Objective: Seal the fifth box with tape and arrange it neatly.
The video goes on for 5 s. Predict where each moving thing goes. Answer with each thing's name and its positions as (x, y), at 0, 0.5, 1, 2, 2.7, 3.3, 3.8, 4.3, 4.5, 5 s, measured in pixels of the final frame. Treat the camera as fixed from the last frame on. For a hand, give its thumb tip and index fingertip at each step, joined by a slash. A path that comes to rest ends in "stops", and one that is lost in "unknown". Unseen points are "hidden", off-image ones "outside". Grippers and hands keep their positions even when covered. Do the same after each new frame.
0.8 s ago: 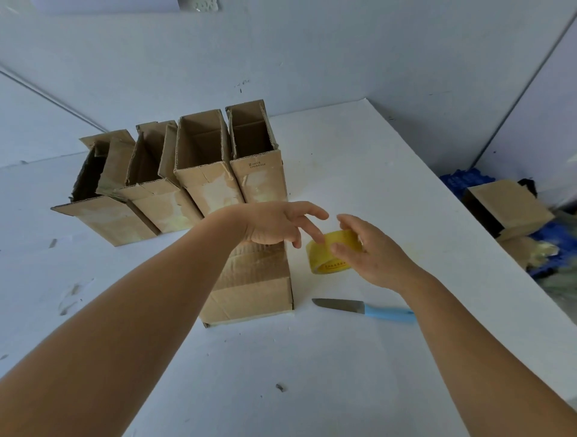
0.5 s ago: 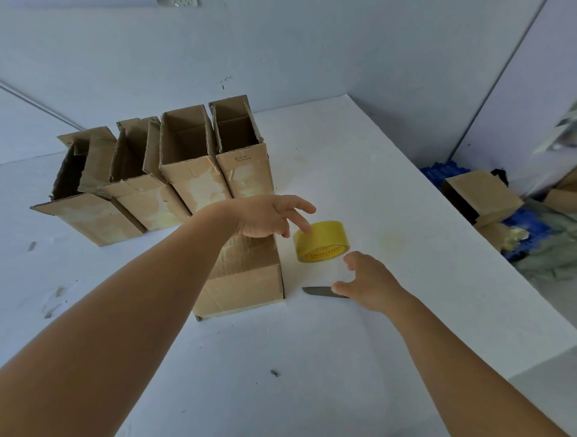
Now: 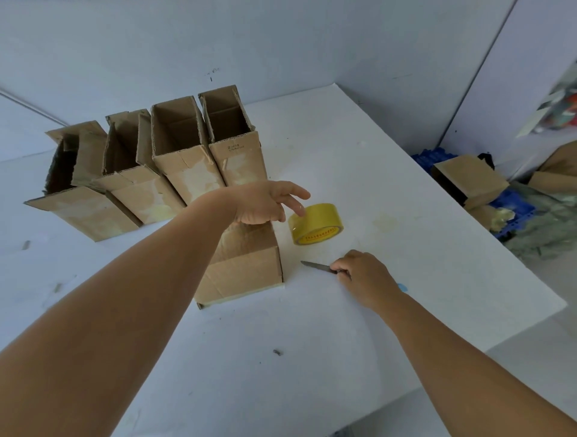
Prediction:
brown cardboard box: (240, 258) (241, 258) (241, 257) (243, 257) (241, 256) (242, 255) (235, 253) (229, 252) (229, 251) (229, 257)
yellow tape roll: (316, 224) (318, 221) (313, 223) (312, 229) (346, 209) (337, 245) (345, 238) stops
knife with blue handle: (352, 275) (351, 244) (355, 247) (358, 279) stops
left hand: (276, 217)/(307, 199) (277, 218)/(309, 198) (276, 217)/(306, 186) (283, 216)/(306, 184) (285, 217)/(302, 160) (287, 215)/(293, 158) (278, 201)/(280, 154) (248, 232)/(256, 219) (253, 238)/(255, 218) (195, 255)/(168, 230)
right hand: (341, 266)/(332, 266) (345, 231)/(324, 214) (317, 231)/(304, 224) (299, 222)/(314, 212) (344, 210)/(344, 193) (317, 201)/(315, 224) (287, 220)/(292, 232) (277, 240)/(297, 251) (268, 218)/(267, 212) (263, 229)/(259, 224)

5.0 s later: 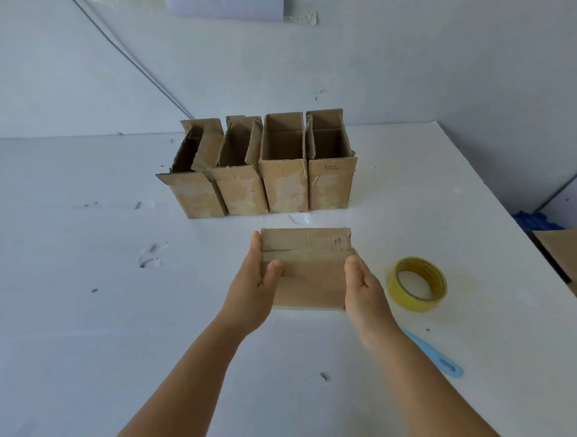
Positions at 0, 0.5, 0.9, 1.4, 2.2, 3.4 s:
brown cardboard box: (307, 268) (304, 271) (299, 283) (214, 265) (98, 196) (159, 177)
left hand: (279, 258)/(260, 228) (280, 255)/(276, 258) (277, 304)/(270, 242) (182, 319)/(184, 285) (75, 236)/(75, 211) (135, 202)/(139, 201)
right hand: (348, 253)/(339, 246) (348, 250)/(332, 276) (353, 274)/(324, 285) (234, 298)/(244, 266) (131, 231)/(123, 207) (159, 221)/(178, 200)

